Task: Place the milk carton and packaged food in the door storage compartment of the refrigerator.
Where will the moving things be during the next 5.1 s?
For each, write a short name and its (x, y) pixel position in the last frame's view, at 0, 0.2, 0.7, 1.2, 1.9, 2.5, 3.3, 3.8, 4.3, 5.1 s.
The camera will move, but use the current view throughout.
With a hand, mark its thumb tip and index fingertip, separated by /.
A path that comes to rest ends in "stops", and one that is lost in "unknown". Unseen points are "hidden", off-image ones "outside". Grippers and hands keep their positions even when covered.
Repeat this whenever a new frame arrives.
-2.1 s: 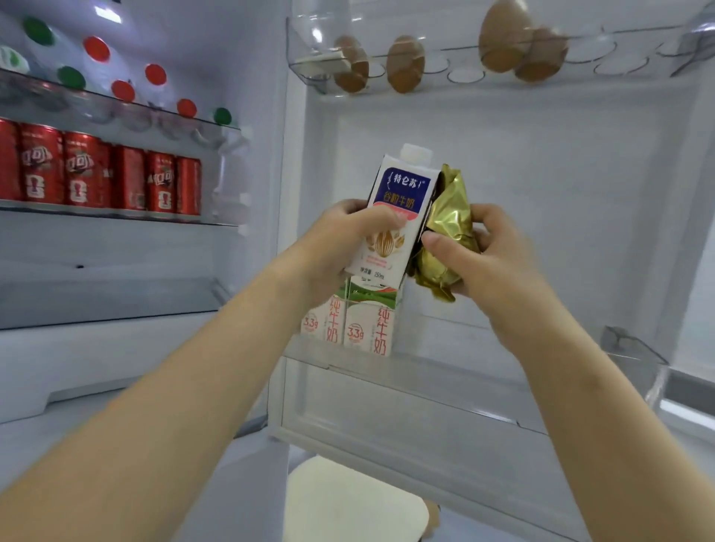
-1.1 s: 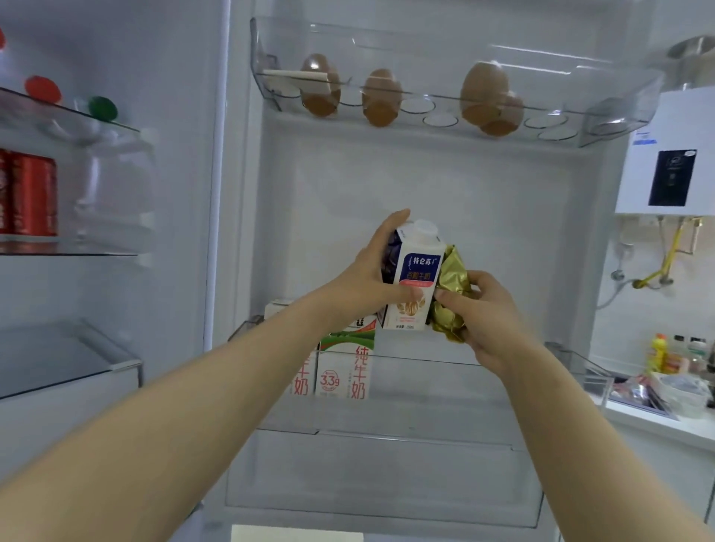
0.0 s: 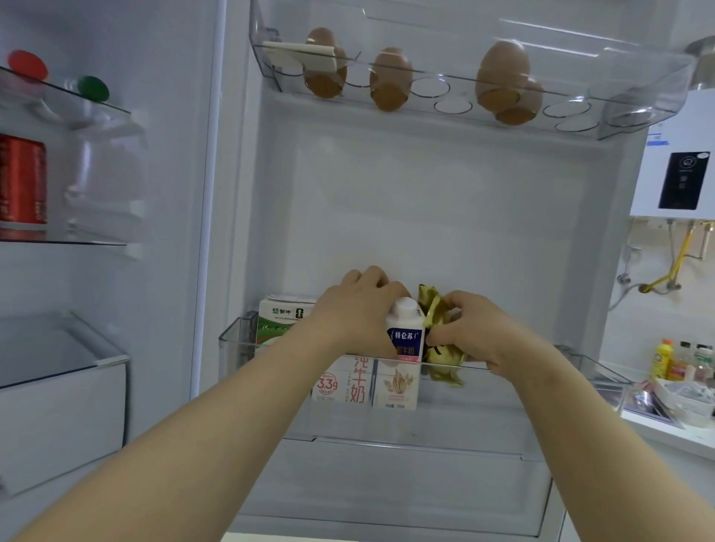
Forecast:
gold foil snack packet: (440, 335) (444, 374) (444, 393) (442, 393) (442, 393) hidden hidden hidden hidden hidden
left hand: (407, 346)/(412, 289) (408, 346)/(414, 285) (413, 341)/(422, 288) (411, 298)/(419, 255) outside unknown
right hand: (421, 341)/(426, 318) (423, 358)/(425, 330) (408, 351)/(418, 329) (461, 326)/(468, 298) outside unknown

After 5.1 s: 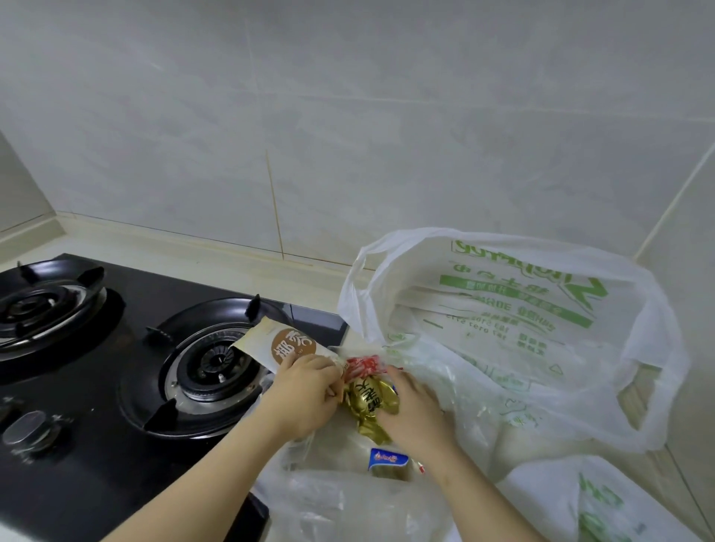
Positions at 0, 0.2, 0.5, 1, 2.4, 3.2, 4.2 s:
gold foil snack packet: hidden hidden (304, 416) hidden (336, 464) (349, 435) (340, 412)
gold foil snack packet: (371, 402) (367, 391) (376, 413) (386, 419) (391, 432) (392, 425) (404, 405)
left hand: (333, 389)/(338, 389) (348, 415)/(335, 387) (311, 361)/(322, 351) (323, 426)/(341, 405) (331, 469)/(367, 415) (354, 405)/(347, 387) (354, 412)/(330, 399)
right hand: (378, 404)/(385, 354) (350, 425)/(350, 370) (378, 424)/(370, 382) (379, 430)/(382, 394) (397, 467)/(399, 406) (390, 416)/(391, 420) (402, 392)/(389, 394)

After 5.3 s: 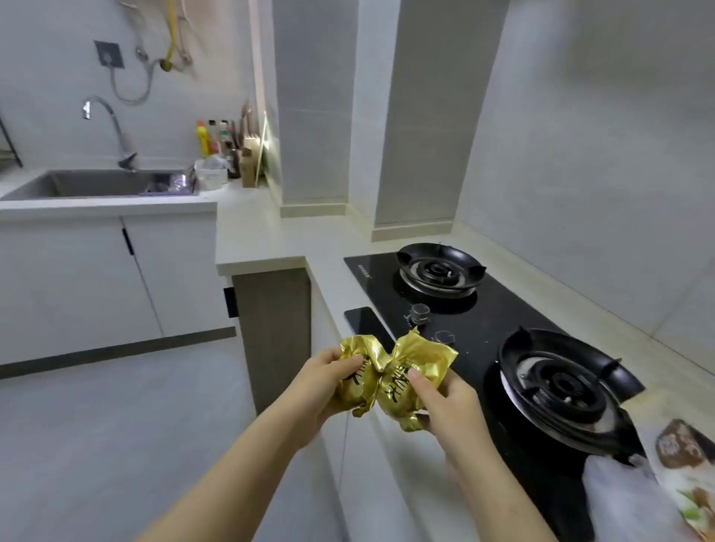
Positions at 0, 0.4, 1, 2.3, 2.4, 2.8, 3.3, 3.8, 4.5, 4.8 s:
gold foil snack packet: (360, 374) (12, 434) hidden hidden hidden hidden hidden hidden hidden hidden
gold foil snack packet: (411, 378) (143, 410) outside hidden hidden hidden hidden hidden hidden hidden
left hand: (363, 359)/(366, 360) (14, 408)/(28, 394) unknown
right hand: (408, 374)/(402, 370) (79, 420)/(70, 419) unknown

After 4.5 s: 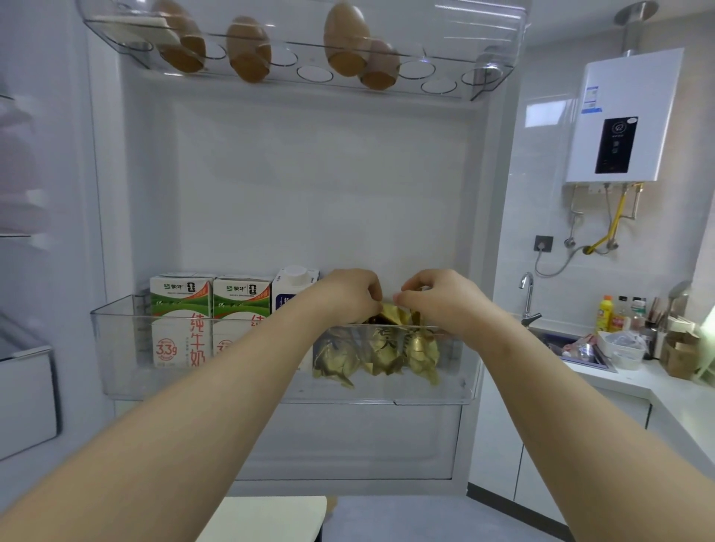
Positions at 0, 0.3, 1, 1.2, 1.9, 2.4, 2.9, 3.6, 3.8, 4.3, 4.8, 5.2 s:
left hand: (382, 299)/(380, 295) (379, 283)/(374, 280) (424, 268)/(419, 255) (495, 282)/(490, 267) outside unknown
right hand: (395, 290)/(399, 287) (397, 288)/(400, 274) (449, 295)/(446, 276) (511, 324)/(508, 301) outside unknown

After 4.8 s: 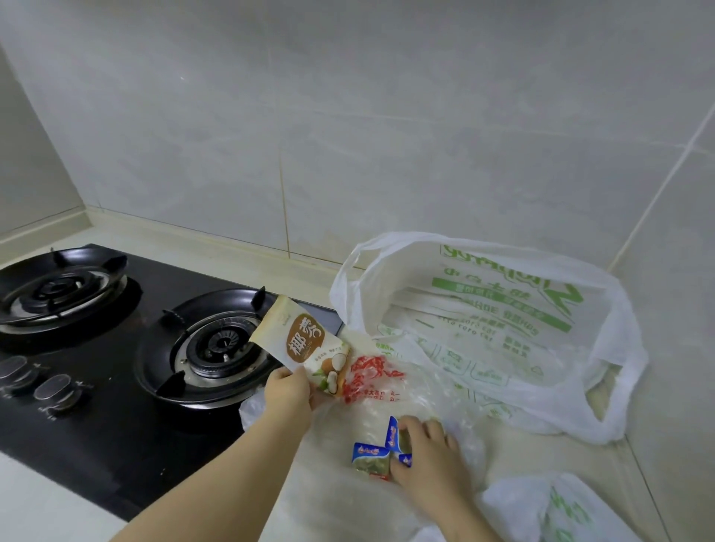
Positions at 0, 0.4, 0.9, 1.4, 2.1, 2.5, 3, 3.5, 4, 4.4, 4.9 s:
shredded coconut pouch: (303, 344) (333, 338) (337, 338) (196, 361) hidden hidden hidden hidden hidden hidden hidden
left hand: (302, 368)/(304, 370) (316, 349)/(318, 361) (290, 327)/(298, 333) (174, 391)/(144, 360) unknown
right hand: (388, 448)/(393, 410) (387, 450)/(394, 413) (362, 361)/(361, 357) (209, 390)/(209, 384) unknown

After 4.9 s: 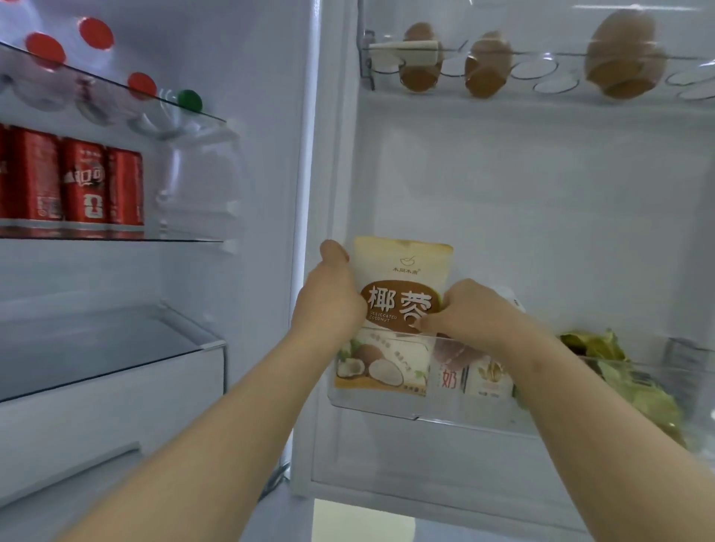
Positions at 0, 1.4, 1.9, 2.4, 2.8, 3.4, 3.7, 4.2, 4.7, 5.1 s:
shredded coconut pouch: (394, 314) (405, 330) hidden hidden hidden hidden hidden hidden hidden hidden
left hand: (352, 285)/(348, 259) outside outside unknown
right hand: (414, 326)/(426, 329) outside unknown

